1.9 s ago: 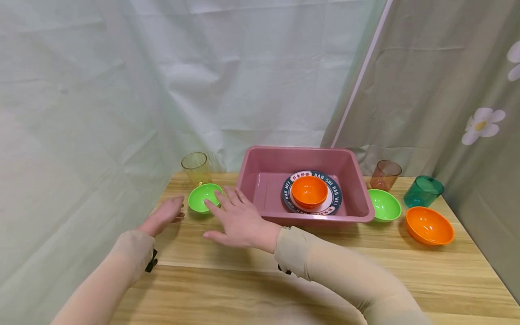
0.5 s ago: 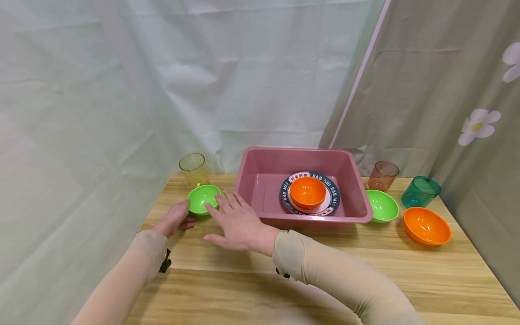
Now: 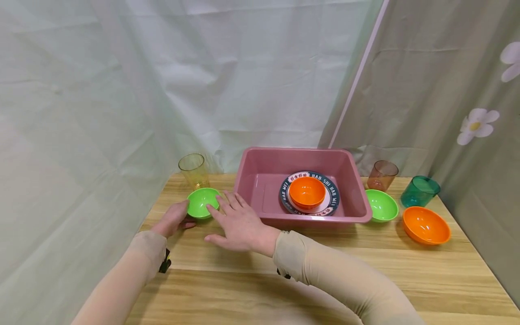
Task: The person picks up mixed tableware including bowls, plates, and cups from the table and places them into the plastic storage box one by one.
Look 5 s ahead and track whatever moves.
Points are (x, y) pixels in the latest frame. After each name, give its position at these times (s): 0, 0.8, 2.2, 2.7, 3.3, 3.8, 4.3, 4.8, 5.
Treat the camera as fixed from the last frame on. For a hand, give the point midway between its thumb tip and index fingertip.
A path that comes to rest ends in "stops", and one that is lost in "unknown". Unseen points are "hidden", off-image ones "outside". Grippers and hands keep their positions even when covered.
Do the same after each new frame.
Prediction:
green plastic bowl: (203, 203) (191, 205) (210, 195) (238, 196) (275, 197) (296, 200) (300, 202) stops
left hand: (182, 205) (173, 200) (192, 187) (220, 185) (256, 184) (278, 186) (281, 188) stops

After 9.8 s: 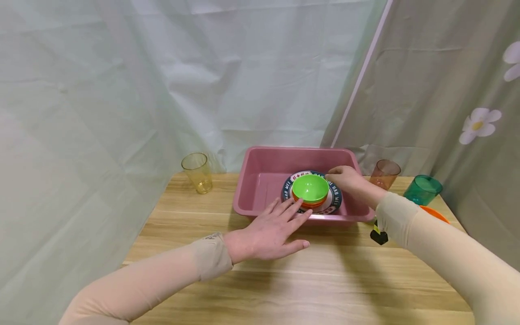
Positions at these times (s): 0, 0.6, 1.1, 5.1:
left hand: (302, 227) (297, 222) (292, 219) (397, 286)
right hand: (319, 175) (321, 195) (321, 222) unknown

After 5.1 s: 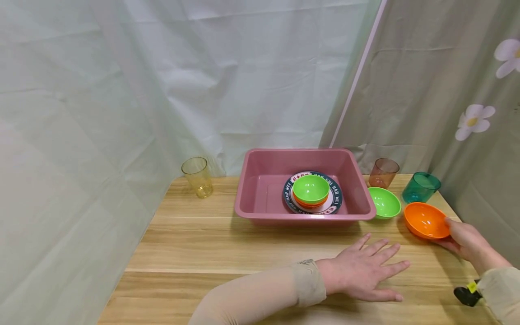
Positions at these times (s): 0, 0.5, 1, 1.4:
left hand: (401, 283) (397, 280) (381, 267) (361, 249)

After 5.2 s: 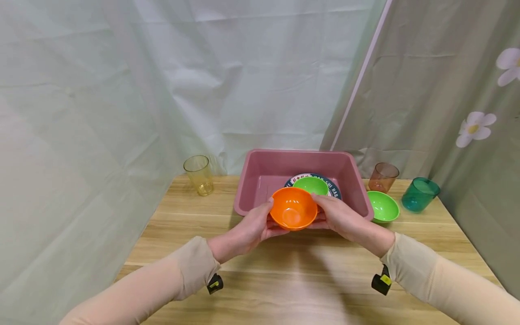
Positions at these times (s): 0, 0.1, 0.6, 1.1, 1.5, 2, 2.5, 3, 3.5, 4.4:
orange plastic bowl: (293, 209) (292, 208) (284, 201) (282, 199) (285, 184) (300, 172) (312, 177) (310, 182) (311, 185) (310, 187)
left hand: (272, 201) (270, 200) (263, 194) (260, 191) (264, 177) (281, 164) (290, 171) (287, 177) (286, 183) (286, 178)
right hand: (298, 198) (300, 198) (312, 203) (317, 229) stops

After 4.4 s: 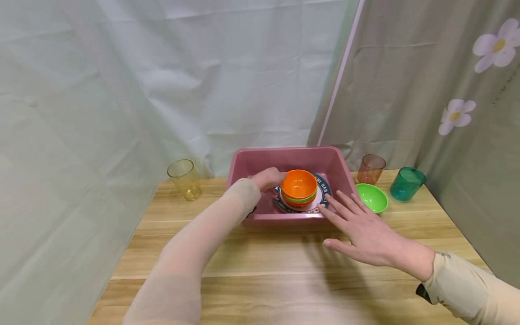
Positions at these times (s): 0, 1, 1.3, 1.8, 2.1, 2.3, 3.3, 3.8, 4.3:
left hand: (275, 177) (279, 189) (274, 207) (264, 232) (265, 237) (267, 240) (317, 254) (340, 260) (354, 266)
right hand: (313, 225) (319, 217) (321, 216) (323, 220) (321, 222) (323, 220) (367, 192) (382, 189) (383, 192)

